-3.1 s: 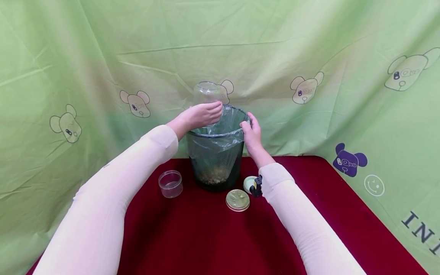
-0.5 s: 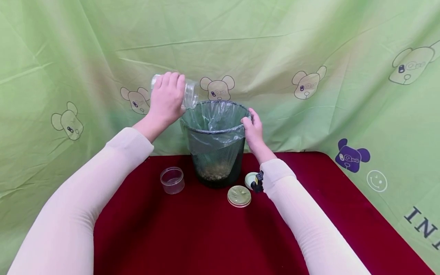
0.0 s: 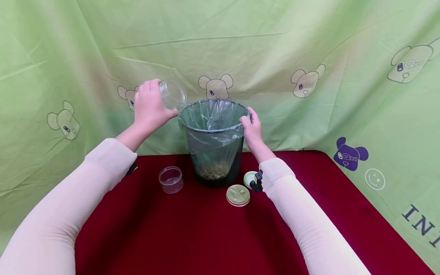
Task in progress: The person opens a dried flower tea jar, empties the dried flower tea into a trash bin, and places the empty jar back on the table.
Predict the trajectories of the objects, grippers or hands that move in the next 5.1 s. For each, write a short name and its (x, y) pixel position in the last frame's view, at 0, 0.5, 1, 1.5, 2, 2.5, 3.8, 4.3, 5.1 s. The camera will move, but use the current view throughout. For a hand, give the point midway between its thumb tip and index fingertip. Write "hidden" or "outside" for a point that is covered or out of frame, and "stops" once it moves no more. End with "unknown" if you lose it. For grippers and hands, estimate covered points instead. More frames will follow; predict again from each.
tall clear glass jar: (164, 98) (161, 114) (165, 131) (176, 150) (184, 165) (191, 183) (200, 193) stops
left hand: (171, 95) (166, 107) (171, 123) (181, 142) (189, 161) (197, 180) (206, 190) stops

